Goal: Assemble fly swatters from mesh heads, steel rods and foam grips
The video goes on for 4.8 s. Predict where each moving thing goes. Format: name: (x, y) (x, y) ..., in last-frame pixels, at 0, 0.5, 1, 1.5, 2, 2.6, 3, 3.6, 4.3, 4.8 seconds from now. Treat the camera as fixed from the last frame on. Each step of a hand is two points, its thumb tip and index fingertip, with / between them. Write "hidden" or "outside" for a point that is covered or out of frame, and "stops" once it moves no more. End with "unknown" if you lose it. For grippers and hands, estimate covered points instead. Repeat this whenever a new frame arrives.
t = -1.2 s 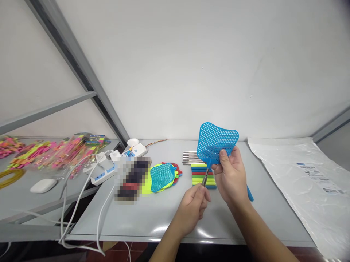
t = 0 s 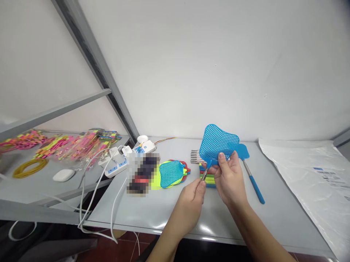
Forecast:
blue mesh swatter head: (218, 144) (164, 143) (142, 146) (156, 149) (178, 141) (172, 163) (141, 161) (149, 145) (128, 127) (126, 125)
steel rod with blue grip: (202, 181) (196, 184) (184, 178) (192, 181) (204, 185) (213, 200) (206, 202) (201, 184) (194, 171) (189, 165)
left hand: (205, 181)/(204, 197) (186, 172)/(199, 179) (173, 170)/(183, 172) (181, 171)/(189, 172) (200, 176)/(209, 179) (190, 174)/(202, 183) (162, 171)/(174, 182) (180, 163)/(188, 173) (183, 158)/(191, 167) (194, 164)/(203, 173)
right hand: (221, 152)/(222, 149) (217, 165)/(212, 163) (205, 203)/(206, 208) (212, 203)/(216, 213) (211, 201)/(207, 196) (212, 203)/(213, 211) (215, 212)/(223, 222) (214, 196)/(216, 207) (219, 188)/(224, 202) (223, 187)/(229, 199)

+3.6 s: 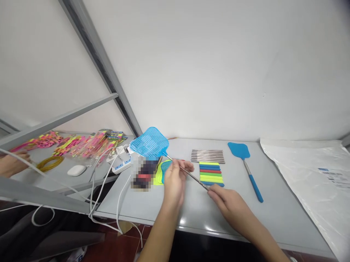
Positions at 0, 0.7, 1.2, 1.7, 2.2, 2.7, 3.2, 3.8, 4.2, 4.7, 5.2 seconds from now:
blue mesh swatter head: (150, 143) (131, 127) (129, 125) (116, 121) (119, 96) (108, 74) (99, 58) (101, 51) (113, 73) (125, 83) (129, 100)
steel rod with blue grip: (197, 180) (190, 168) (186, 163) (184, 160) (191, 154) (189, 147) (179, 138) (176, 137) (182, 145) (187, 150) (189, 158)
left hand: (178, 160)/(185, 169) (180, 155)/(188, 164) (190, 161)/(199, 169) (188, 159)/(198, 163) (189, 145)/(198, 153) (211, 155)/(219, 162) (198, 145)/(209, 151) (206, 151)/(212, 162) (204, 153)/(214, 157) (214, 164)/(224, 170) (197, 157)/(206, 164)
right hand: (210, 192)/(212, 202) (214, 184)/(219, 198) (218, 184)/(224, 195) (231, 185)/(237, 197) (248, 190)/(252, 202) (251, 189)/(253, 200) (247, 188)/(248, 196) (239, 191)/(244, 201) (237, 193)/(240, 204) (235, 196)/(241, 207) (236, 200)/(242, 211)

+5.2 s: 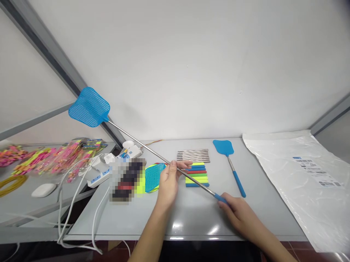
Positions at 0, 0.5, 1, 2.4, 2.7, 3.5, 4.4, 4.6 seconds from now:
blue mesh swatter head: (90, 108) (121, 115) (130, 136) (183, 163) (197, 153) (219, 145) stops
steel rod with blue grip: (170, 164) (184, 169) (189, 177) (213, 193) (225, 190) (236, 173) (234, 168) (232, 169)
left hand: (176, 162)/(187, 169) (202, 177)/(213, 178) (177, 164)/(187, 171) unknown
right hand: (220, 201)/(226, 211) (217, 201)/(225, 212) (217, 202)/(225, 214) (216, 200)/(219, 212) (227, 194)/(222, 194) (241, 171)/(238, 168) (238, 167)/(237, 165) (237, 167)/(239, 166)

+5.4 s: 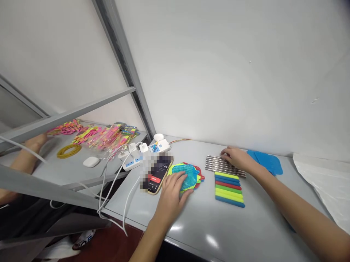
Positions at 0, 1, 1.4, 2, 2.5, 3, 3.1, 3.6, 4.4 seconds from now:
telescopic steel rod: (221, 158) (263, 179) (305, 218) (312, 227) (274, 198) (238, 203) (236, 204) (236, 204) hidden
blue foam grip: (230, 202) (230, 201) (232, 211) (236, 214) (232, 212) (224, 217) (224, 216) (228, 209) hidden
left hand: (190, 190)/(189, 176) (221, 209)/(225, 202) (223, 216)/(226, 215) (243, 218)/(247, 213) (242, 214)/(242, 218) (240, 213)/(243, 200) (239, 212)/(242, 197) (238, 212)/(245, 206) (238, 213)/(245, 202)
right hand: (223, 155)/(222, 156) (257, 179)/(258, 175) (298, 204)/(298, 221) (320, 214)/(308, 229) (277, 183)/(273, 205) (233, 192)/(236, 211) (228, 196)/(231, 212) (237, 183)/(244, 207) (231, 189)/(236, 207)

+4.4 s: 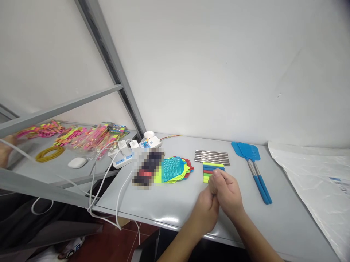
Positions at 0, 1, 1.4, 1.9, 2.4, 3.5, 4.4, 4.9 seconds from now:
telescopic steel rod: hidden (174, 182) (168, 182) (202, 175) (214, 179) hidden hidden (218, 177)
blue foam grip: hidden (177, 197) (172, 196) (200, 190) (211, 191) hidden hidden (215, 190)
blue mesh swatter head: (173, 169) (170, 169) (170, 171) (203, 139) (228, 147) (228, 150) (228, 151) (221, 151)
left hand: (221, 192)/(227, 183) (181, 192)/(184, 197) (175, 190)/(179, 195) (207, 183)/(209, 192) (221, 180)/(221, 189) (223, 172)/(226, 178) (223, 173)/(225, 167) (217, 161)/(217, 157)
right hand: (213, 171)/(218, 187) (173, 169)/(169, 162) (168, 181)/(165, 174) (211, 140)/(211, 137) (244, 148)/(245, 143) (247, 148)/(246, 143) (246, 149)/(247, 150) (229, 163)/(224, 162)

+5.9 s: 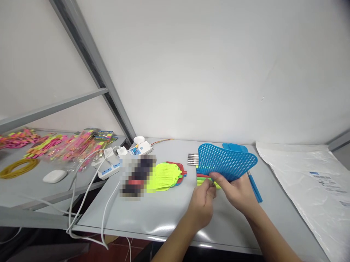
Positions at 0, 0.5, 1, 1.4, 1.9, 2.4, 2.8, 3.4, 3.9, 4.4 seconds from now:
telescopic steel rod: (211, 183) (208, 179) (207, 191) (214, 213) (221, 236) (224, 227) outside outside (201, 246) (195, 259)
blue foam grip: (215, 207) (219, 211) (224, 205) (231, 227) (259, 255) hidden hidden hidden hidden hidden
blue mesh swatter head: (225, 162) (196, 146) (178, 165) (175, 185) (144, 196) (173, 195) (156, 220) outside (102, 211) (47, 248)
left hand: (213, 185)/(216, 195) (209, 180)/(217, 183) (193, 183)/(203, 175) (202, 204)/(215, 208) (185, 218)/(198, 222) (231, 229)/(245, 234) outside outside outside outside
right hand: (213, 173)/(213, 177) (219, 167)/(210, 168) (217, 204)/(209, 198) (229, 232)/(219, 228) (254, 258)/(244, 254) (251, 249)/(238, 245) outside outside outside outside

